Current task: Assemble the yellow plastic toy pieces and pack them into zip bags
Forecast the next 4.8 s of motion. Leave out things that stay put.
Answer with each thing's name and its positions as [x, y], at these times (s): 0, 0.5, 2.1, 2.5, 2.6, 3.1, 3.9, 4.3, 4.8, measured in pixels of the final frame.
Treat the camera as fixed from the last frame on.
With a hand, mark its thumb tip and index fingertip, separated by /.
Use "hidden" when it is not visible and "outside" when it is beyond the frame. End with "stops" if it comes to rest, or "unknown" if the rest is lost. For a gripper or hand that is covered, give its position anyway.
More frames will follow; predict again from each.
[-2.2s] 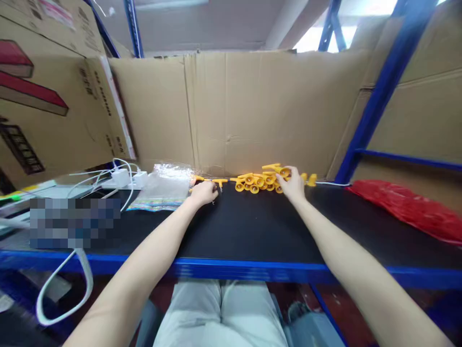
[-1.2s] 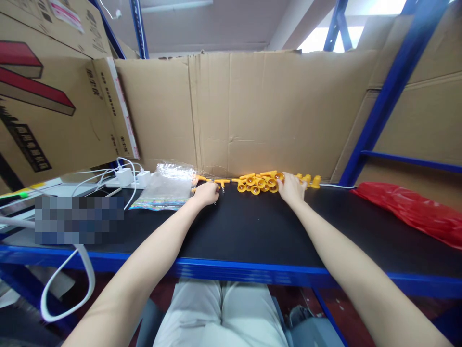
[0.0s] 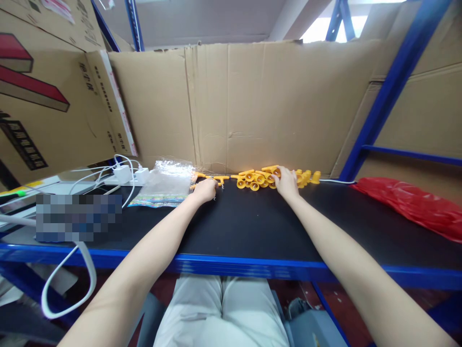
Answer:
yellow T-handle with metal spiral: hidden hidden hidden [223, 173] [225, 171] [229, 178] [225, 185] [226, 186] [229, 188]
yellow bell-shaped plastic sleeve: hidden hidden hidden hidden hidden [304, 183] [263, 181] [255, 186] [250, 186]
left hand: [212, 190]/[217, 189] [218, 189]/[221, 189] [222, 181]/[225, 181] [221, 176]/[226, 173] [222, 173]/[225, 170] [228, 181]/[228, 178] [223, 187]/[220, 183] [224, 189]/[221, 185] [228, 190]/[225, 185]
right hand: [275, 175]/[276, 168] [274, 176]/[273, 168] [304, 191]/[300, 185] unknown

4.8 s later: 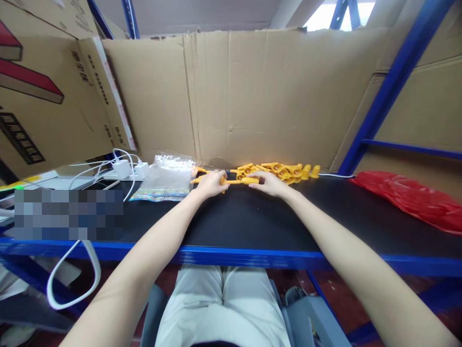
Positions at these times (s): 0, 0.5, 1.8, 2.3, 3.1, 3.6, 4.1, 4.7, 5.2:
right hand: [250, 186]/[245, 177] [249, 188]/[243, 180] [255, 187]/[250, 176] [256, 187]/[252, 180] [254, 183]/[254, 179] [259, 168]/[258, 187] [256, 172]/[257, 188] [255, 184]/[254, 176] [255, 181]/[255, 185]

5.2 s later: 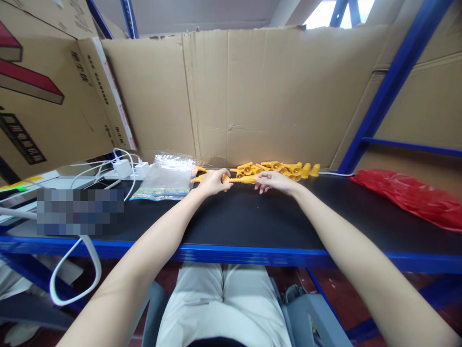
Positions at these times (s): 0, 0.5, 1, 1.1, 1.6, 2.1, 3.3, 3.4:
yellow T-handle with metal spiral: [230, 180] [229, 179] [229, 179] [230, 179] [230, 179] [231, 180] [261, 157] [262, 153]
yellow bell-shaped plastic sleeve: [250, 179] [249, 177] [250, 179] [250, 178] [250, 179] [249, 180] [280, 157] [280, 155]
right hand: [255, 180]/[255, 184] [254, 183]/[253, 175] [254, 179]/[254, 181] [254, 177]/[255, 182] [253, 170]/[255, 188] [252, 179]/[253, 185] [277, 153]/[281, 156] [276, 153]/[282, 154]

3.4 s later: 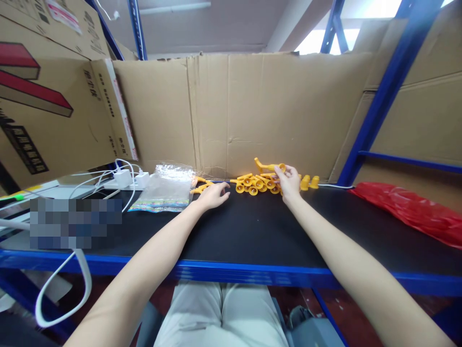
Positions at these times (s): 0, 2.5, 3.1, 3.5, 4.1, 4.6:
yellow T-handle with metal spiral: hidden [213, 186] [227, 185] stops
yellow bell-shaped plastic sleeve: hidden hidden [312, 188] [302, 182] [277, 168] [252, 188]
left hand: [228, 194]/[230, 188] [213, 188]/[216, 185] [224, 187]/[226, 183] [222, 189]/[222, 182] stops

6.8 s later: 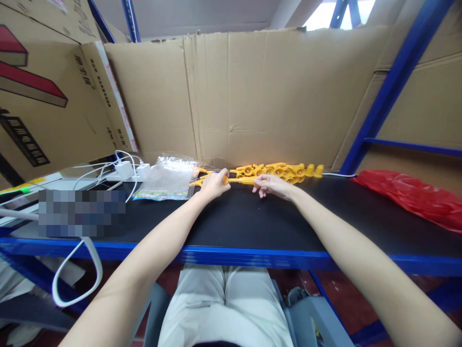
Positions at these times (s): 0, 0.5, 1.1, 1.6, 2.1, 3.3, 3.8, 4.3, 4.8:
left hand: [226, 184]/[228, 177] [226, 184]/[227, 176] [227, 184]/[228, 176] [227, 184]/[228, 176] [231, 183]/[230, 172] [210, 188]/[215, 189] [214, 188]/[217, 188] [216, 188]/[219, 189] [219, 188]/[221, 189]
right hand: [254, 182]/[256, 183] [251, 181]/[252, 180] [253, 174]/[253, 185] [252, 182]/[252, 178] [254, 176]/[255, 178] [256, 165]/[254, 155] unknown

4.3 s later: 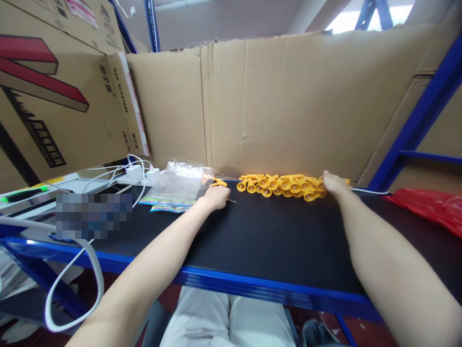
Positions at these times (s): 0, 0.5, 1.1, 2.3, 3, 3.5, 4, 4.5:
yellow T-handle with metal spiral: [227, 199] [231, 200] [235, 198] [236, 194] [240, 195] stops
yellow bell-shaped plastic sleeve: hidden [333, 197] [324, 204] [277, 198] [273, 199] [268, 197] [264, 194] [263, 194]
left hand: [224, 198]/[227, 199] [229, 199]/[230, 200] [226, 200]/[238, 197] [229, 195]/[230, 192] [233, 197]/[234, 193] [241, 200]/[242, 196] [239, 198]/[240, 192] [239, 196]/[240, 190]
right hand: [325, 172]/[321, 177] [342, 183]/[341, 191] [320, 195]/[327, 192] [279, 204]/[276, 197] [274, 205]/[269, 197] [269, 203]/[264, 195] [268, 202]/[265, 189] [267, 199]/[266, 193]

